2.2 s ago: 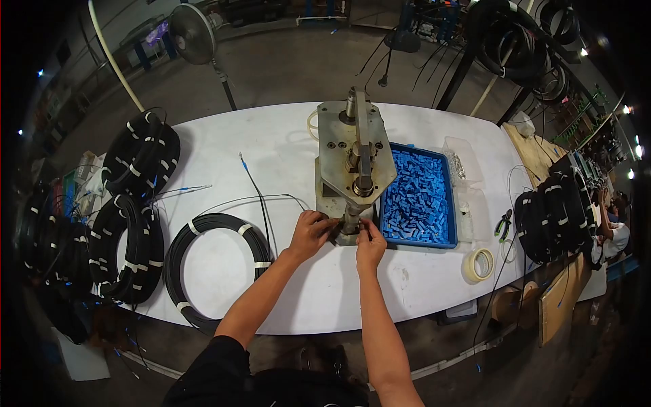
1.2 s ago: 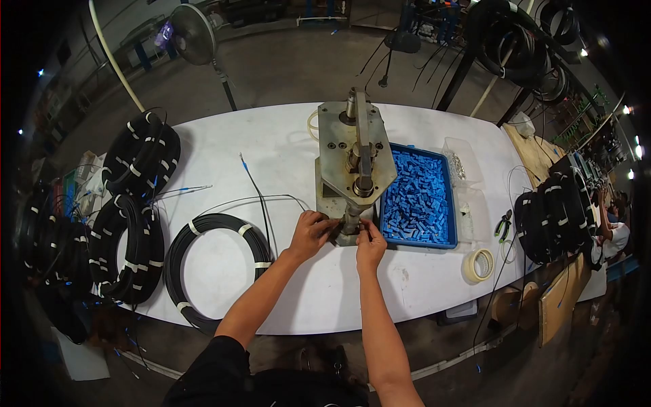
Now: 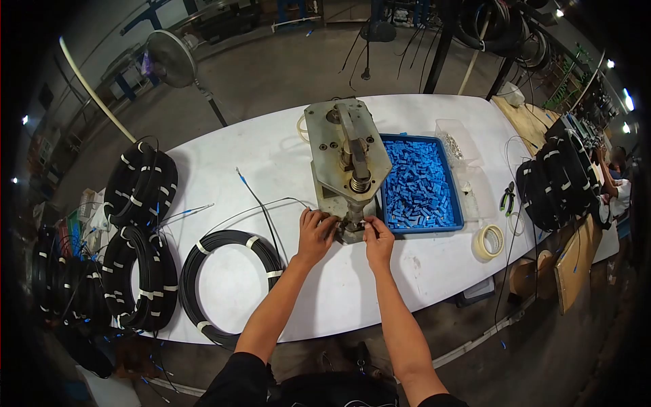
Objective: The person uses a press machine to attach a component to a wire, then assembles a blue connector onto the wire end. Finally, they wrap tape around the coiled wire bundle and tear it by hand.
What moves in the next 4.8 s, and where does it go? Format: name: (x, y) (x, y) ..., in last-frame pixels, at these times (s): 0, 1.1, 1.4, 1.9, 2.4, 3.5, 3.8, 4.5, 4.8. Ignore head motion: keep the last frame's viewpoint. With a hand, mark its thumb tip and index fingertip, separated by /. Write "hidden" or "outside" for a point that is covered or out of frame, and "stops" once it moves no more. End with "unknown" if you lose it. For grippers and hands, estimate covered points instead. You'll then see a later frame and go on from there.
coiled black cable with loose ends: (231, 287) (236, 286) (245, 286) (260, 279) (268, 272) (280, 271) (285, 272) (280, 275) (273, 276)
left hand: (334, 226)/(335, 218) (340, 243)/(344, 236) (359, 249)/(363, 243) (401, 238)/(403, 226) (394, 228)/(394, 217) (400, 232)/(401, 234) (399, 232)/(401, 235) stops
right hand: (366, 224)/(364, 219) (378, 233)/(381, 229) (395, 238)/(397, 233) (415, 227)/(416, 220) (420, 216)/(420, 211) (407, 218)/(411, 214) stops

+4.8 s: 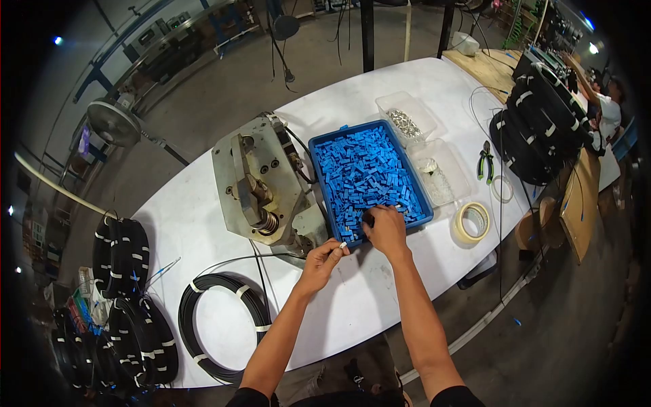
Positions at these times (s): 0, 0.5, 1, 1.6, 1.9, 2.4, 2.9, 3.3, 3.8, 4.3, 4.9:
blue connector housing: hidden (360, 238) (347, 254) (336, 260) (340, 257) (333, 253) (327, 269) (317, 272) (326, 260) stops
left hand: (342, 249)/(347, 254) (339, 256)/(346, 250) (334, 262)/(340, 257) (327, 264)/(336, 258) (323, 262)/(333, 263) (319, 261)/(329, 272) (323, 265)/(332, 272) (318, 268)/(330, 270) (316, 264)/(324, 272) (319, 264)/(327, 272) (320, 267)/(324, 278)
right hand: (365, 224)/(367, 218) (362, 241)/(359, 228) (348, 261)/(349, 244) (333, 267)/(339, 250) (340, 264)/(347, 252) (334, 258)/(338, 250) (327, 273)/(331, 262) (322, 276)/(320, 265) (328, 268)/(332, 246) (330, 271)/(329, 259) (334, 266)/(331, 255)

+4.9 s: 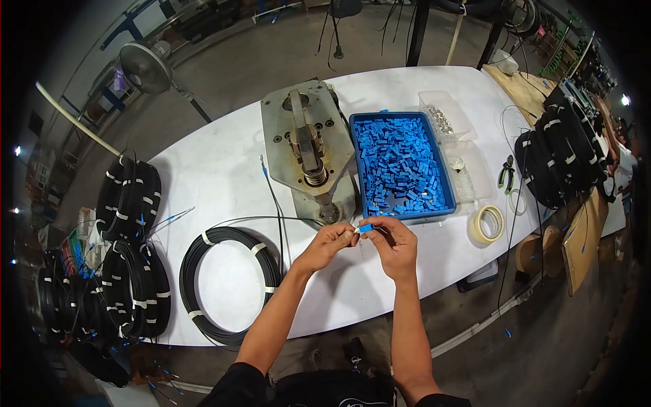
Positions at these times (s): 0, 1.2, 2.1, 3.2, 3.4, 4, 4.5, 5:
blue connector housing: (365, 228) (369, 240) (369, 255) (368, 251) (367, 253) (372, 249) stops
left hand: (352, 232)/(352, 245) (359, 245)/(361, 244) (360, 256)/(362, 255) (360, 256)/(363, 253) (359, 256)/(362, 254) (363, 258)/(365, 250) (346, 254)/(349, 242) (361, 254)/(362, 248)
right hand: (368, 233)/(367, 221) (371, 245)/(371, 238) (367, 258)/(369, 252) (370, 253)/(370, 249) (370, 254)/(370, 250) (374, 250)/(372, 248) stops

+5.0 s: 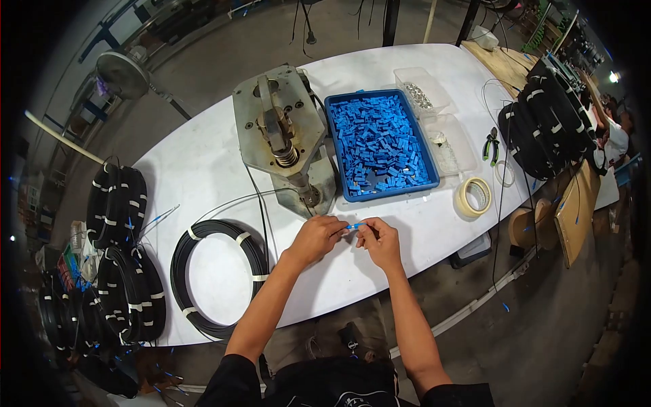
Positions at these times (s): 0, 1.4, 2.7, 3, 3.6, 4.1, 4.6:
left hand: (344, 235)/(345, 228) (349, 229)/(348, 224) (362, 225)/(360, 218) (357, 230)/(354, 226) (354, 235)/(352, 235) (351, 229)/(353, 226) (362, 234)/(362, 235)
right hand: (359, 227)/(358, 228) (362, 223)/(359, 224) (372, 219)/(368, 217) (368, 224)/(363, 225) (363, 229)/(360, 230) (365, 229)/(364, 227) (369, 228)/(367, 228)

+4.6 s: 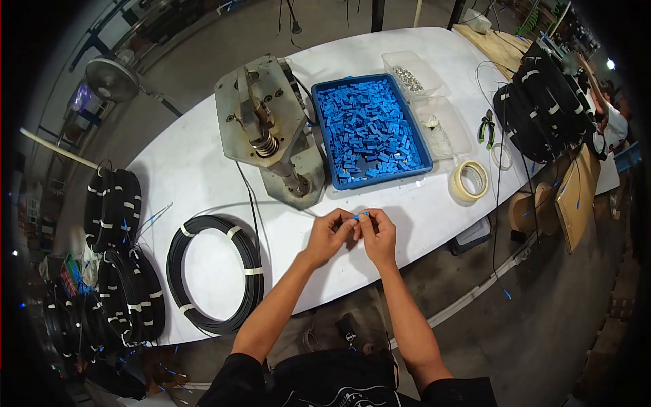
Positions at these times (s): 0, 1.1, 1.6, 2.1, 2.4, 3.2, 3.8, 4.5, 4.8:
coiled black cable with loose ends: (215, 275) (254, 254) (272, 234) (272, 235) (273, 234) (264, 238) stops
blue connector housing: (357, 217) (447, 173) (434, 136) (429, 130) stops
left hand: (353, 222)/(353, 224) (445, 179)/(444, 179) (429, 138)/(430, 137) (425, 135)/(426, 135) (423, 133)/(425, 135) (420, 131)/(420, 132) (421, 134)/(422, 135) stops
right hand: (359, 216)/(358, 217) (454, 168)/(448, 168) (439, 135)/(437, 132) (445, 133)/(442, 131) (436, 145)/(435, 146) (437, 143)/(435, 143) (436, 128)/(434, 125) stops

